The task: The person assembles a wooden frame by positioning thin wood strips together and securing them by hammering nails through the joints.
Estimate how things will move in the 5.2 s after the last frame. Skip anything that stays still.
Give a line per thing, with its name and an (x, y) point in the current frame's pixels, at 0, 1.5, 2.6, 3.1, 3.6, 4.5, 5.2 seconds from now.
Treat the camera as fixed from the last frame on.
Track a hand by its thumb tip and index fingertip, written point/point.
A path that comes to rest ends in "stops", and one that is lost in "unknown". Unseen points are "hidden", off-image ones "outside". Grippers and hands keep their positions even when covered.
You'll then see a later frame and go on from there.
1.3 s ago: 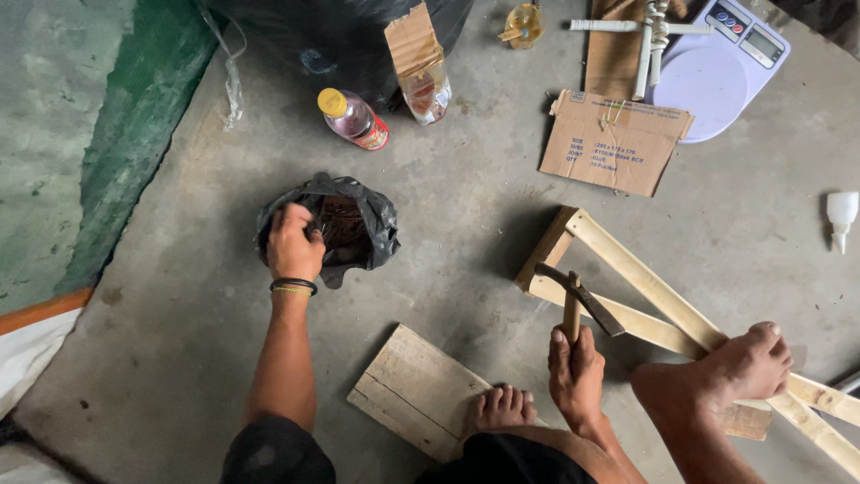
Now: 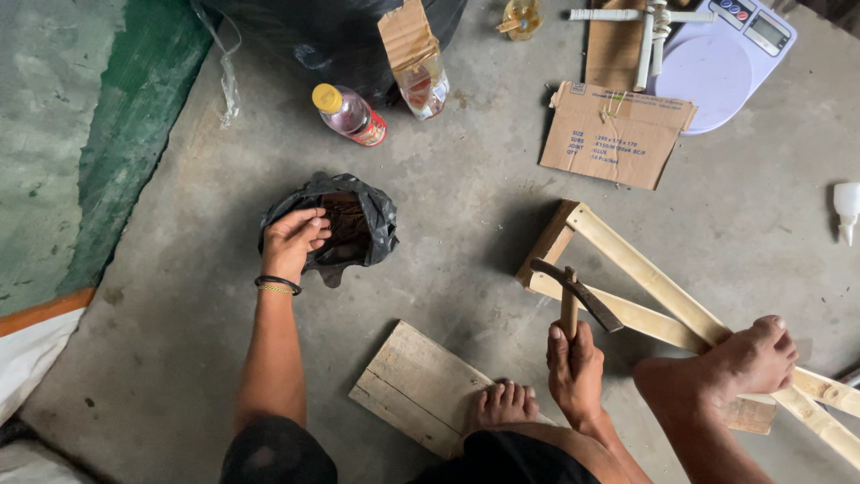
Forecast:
hammer with wooden handle: (570, 304) (566, 304) (566, 303) (518, 305) (495, 253) (486, 242) (638, 272)
small metal nail: hidden hidden (336, 192) (457, 241) (462, 214) (459, 211) (514, 245)
left hand: (317, 221)/(321, 212) (355, 223)/(341, 190) (337, 198)/(327, 186) (464, 244)/(462, 238) (464, 211)/(462, 206) (463, 211)/(455, 213) (500, 253)/(490, 234)
right hand: (555, 328)/(555, 335) (550, 329)/(551, 337) (551, 329)/(551, 336) (508, 333)/(512, 332) (485, 277)/(492, 276) (476, 262)/(487, 266) (610, 296)/(598, 301)

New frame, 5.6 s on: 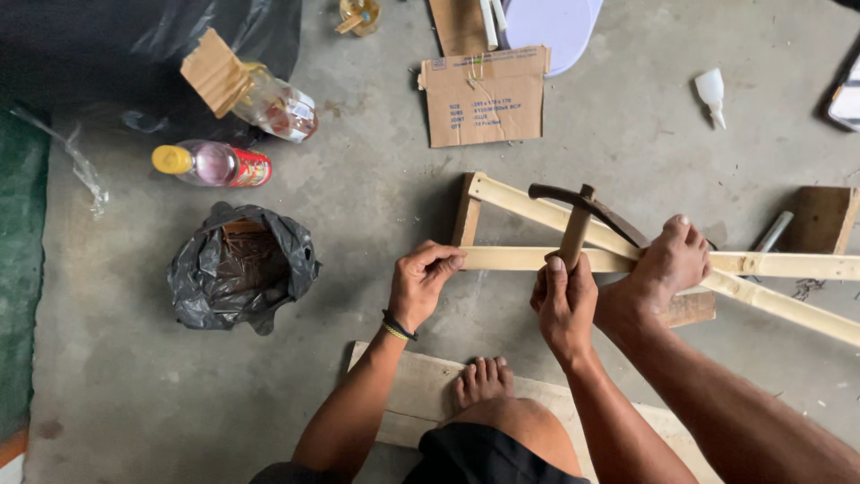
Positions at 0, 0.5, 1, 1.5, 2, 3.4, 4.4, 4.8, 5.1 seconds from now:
hammer with wooden handle: (576, 229) (569, 233) (530, 249) (518, 310) (515, 316) (521, 302) (545, 323) (563, 322) (535, 308)
left hand: (462, 261)/(463, 255) (472, 253)/(473, 248) (478, 264)/(480, 255) (470, 266)/(465, 241) (467, 267)/(462, 241) (472, 275)/(468, 259) (469, 275)/(468, 257) (470, 271)/(457, 230) (470, 271)/(460, 237)
right hand: (556, 258)/(550, 266) (549, 263)/(544, 274) (524, 278)/(527, 283) (513, 330)/(512, 315) (510, 339)/(508, 331) (514, 324)/(515, 316) (531, 333)/(528, 329) (540, 330)/(535, 315) (522, 327)/(513, 327)

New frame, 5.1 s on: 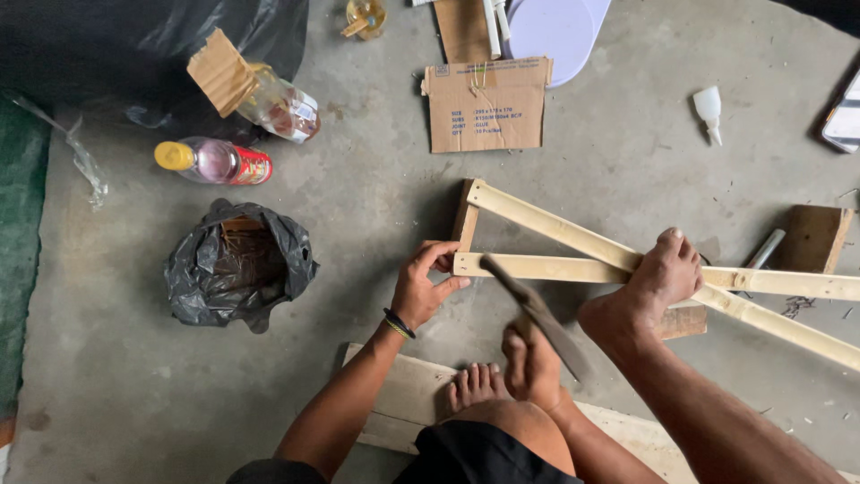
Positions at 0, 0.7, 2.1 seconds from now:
hammer with wooden handle: (529, 319) (513, 331) (783, 92)
right hand: (517, 336)/(507, 336) (504, 335)/(506, 326) (753, 149)/(773, 170)

